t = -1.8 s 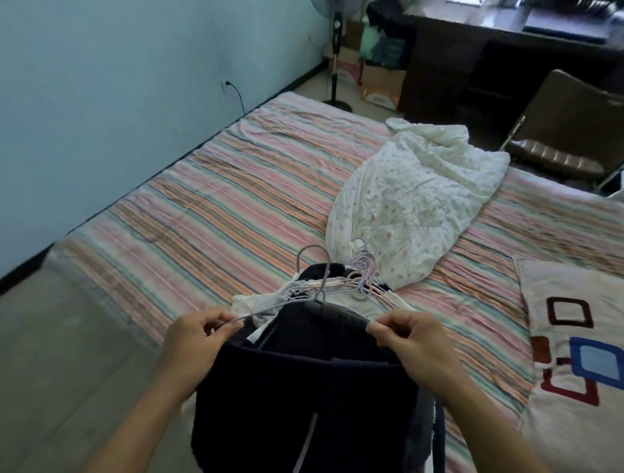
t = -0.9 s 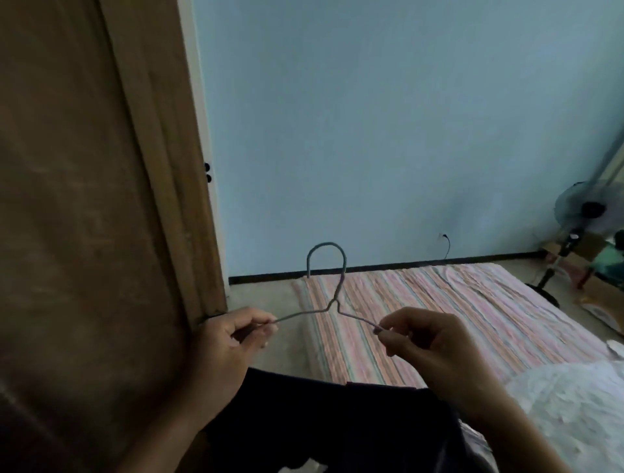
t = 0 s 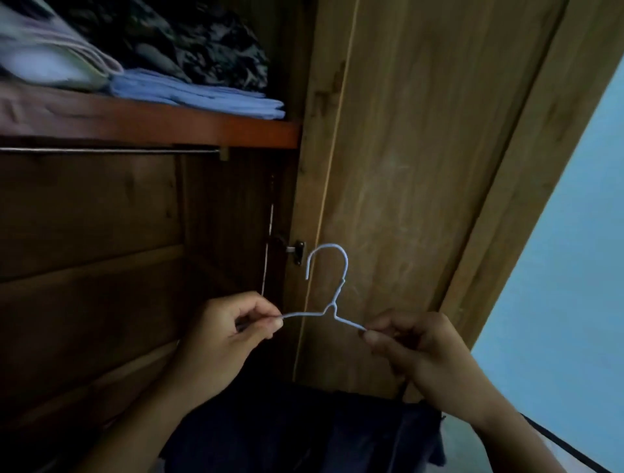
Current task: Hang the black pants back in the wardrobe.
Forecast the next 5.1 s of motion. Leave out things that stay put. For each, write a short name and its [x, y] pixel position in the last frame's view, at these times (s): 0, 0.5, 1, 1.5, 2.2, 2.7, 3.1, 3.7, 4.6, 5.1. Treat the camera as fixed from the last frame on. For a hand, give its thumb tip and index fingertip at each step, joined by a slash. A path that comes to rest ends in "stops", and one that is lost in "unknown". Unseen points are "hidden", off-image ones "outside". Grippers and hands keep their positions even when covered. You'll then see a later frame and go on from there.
navy-black pants on wire hanger: [307, 429] [153, 400] [54, 407] [0, 409] outside outside outside outside outside hidden
left hand: [278, 321]/[288, 321] [105, 289]/[111, 280] outside outside outside outside outside outside [215, 332]/[215, 293] [336, 377]/[349, 333]
right hand: [368, 335]/[362, 337] [190, 291]/[181, 297] [68, 299]/[50, 304] outside outside outside outside outside [247, 320]/[247, 311] [360, 384]/[366, 364]

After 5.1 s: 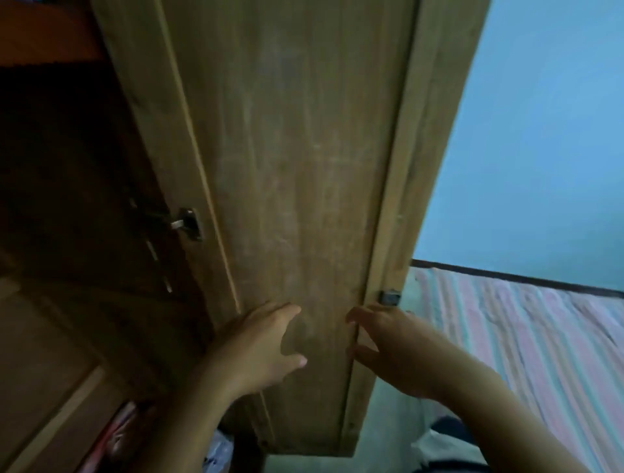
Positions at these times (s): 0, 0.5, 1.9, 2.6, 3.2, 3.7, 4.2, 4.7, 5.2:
black pants on wire hanger: hidden outside outside outside outside outside outside [506, 424] [404, 394]
left hand: [311, 349]/[303, 292] [516, 383]/[517, 312] outside outside outside outside [547, 369]/[556, 376] [495, 305]/[499, 301] [382, 307]/[398, 309]
right hand: [340, 344]/[336, 318] [553, 390]/[553, 364] outside outside outside outside outside outside [474, 297]/[473, 312]

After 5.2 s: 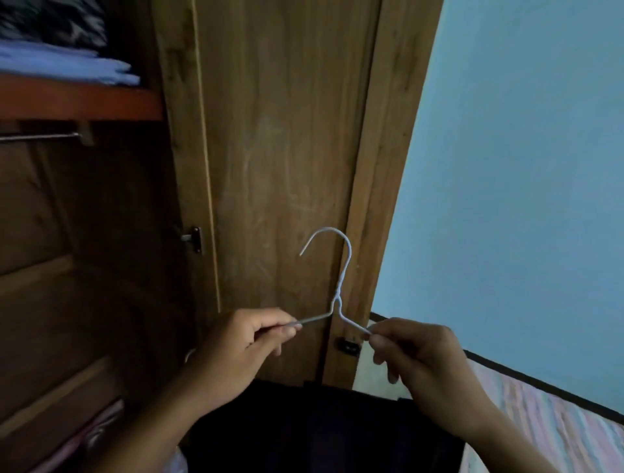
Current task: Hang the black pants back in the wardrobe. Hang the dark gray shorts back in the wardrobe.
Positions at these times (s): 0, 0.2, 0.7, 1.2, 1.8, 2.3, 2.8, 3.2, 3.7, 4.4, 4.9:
black pants on wire hanger: [317, 429] [263, 430] [91, 412] outside outside outside outside outside outside outside hidden
left hand: [293, 327]/[305, 332] [246, 325]/[255, 327] [37, 304]/[61, 305] outside outside outside unknown
right hand: [373, 337]/[367, 349] [324, 323]/[317, 332] [138, 296]/[130, 309] outside outside outside outside outside outside [63, 314]/[77, 304] [205, 308]/[202, 282]

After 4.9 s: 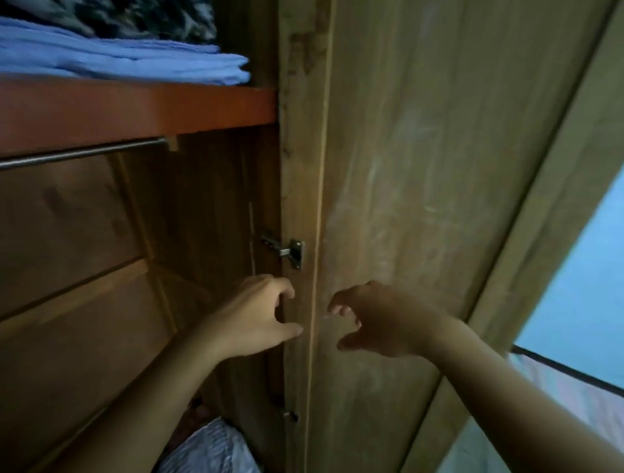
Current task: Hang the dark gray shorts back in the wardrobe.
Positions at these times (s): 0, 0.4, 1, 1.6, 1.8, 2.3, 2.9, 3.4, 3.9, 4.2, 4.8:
left hand: [305, 321]/[302, 287] [442, 407]/[444, 356] outside outside outside outside outside outside outside outside outside
right hand: [335, 341]/[323, 308] [484, 442]/[481, 386] outside unknown

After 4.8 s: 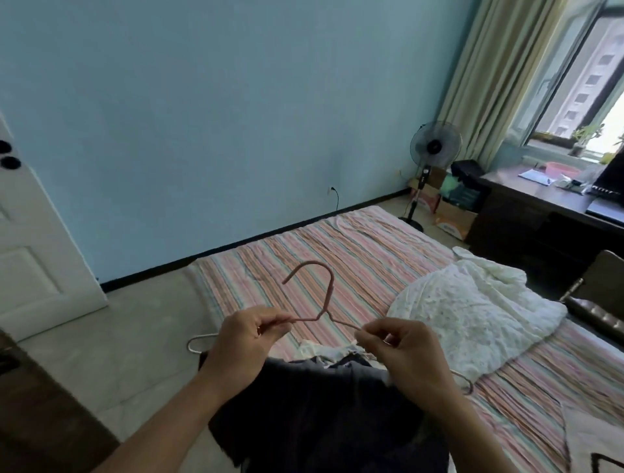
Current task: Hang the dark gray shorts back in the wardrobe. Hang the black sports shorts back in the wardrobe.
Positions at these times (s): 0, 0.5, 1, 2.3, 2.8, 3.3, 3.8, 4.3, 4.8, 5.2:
dark gray shorts on pink hanger: [327, 419] [168, 447] outside hidden hidden hidden hidden hidden hidden hidden
left hand: [289, 325]/[297, 322] [81, 327]/[86, 315] outside unknown
right hand: [357, 334]/[357, 338] [189, 297]/[186, 298] outside unknown

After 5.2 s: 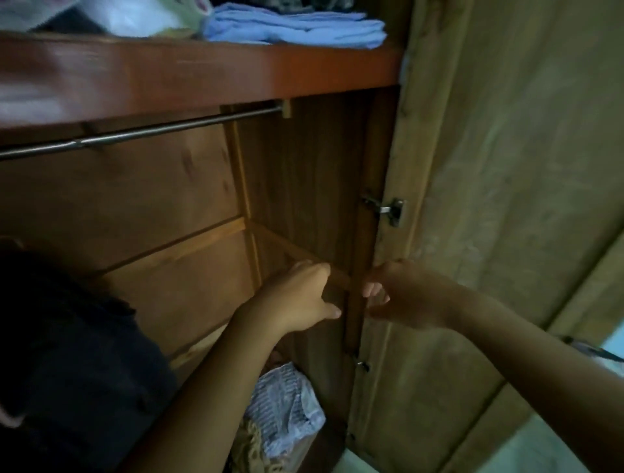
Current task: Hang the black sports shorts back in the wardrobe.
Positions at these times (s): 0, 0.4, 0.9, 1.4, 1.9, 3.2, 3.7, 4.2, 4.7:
left hand: [343, 306]/[333, 267] [515, 352]/[493, 301] outside outside outside outside outside outside outside
right hand: [364, 313]/[360, 298] [546, 363]/[537, 344] outside outside unknown

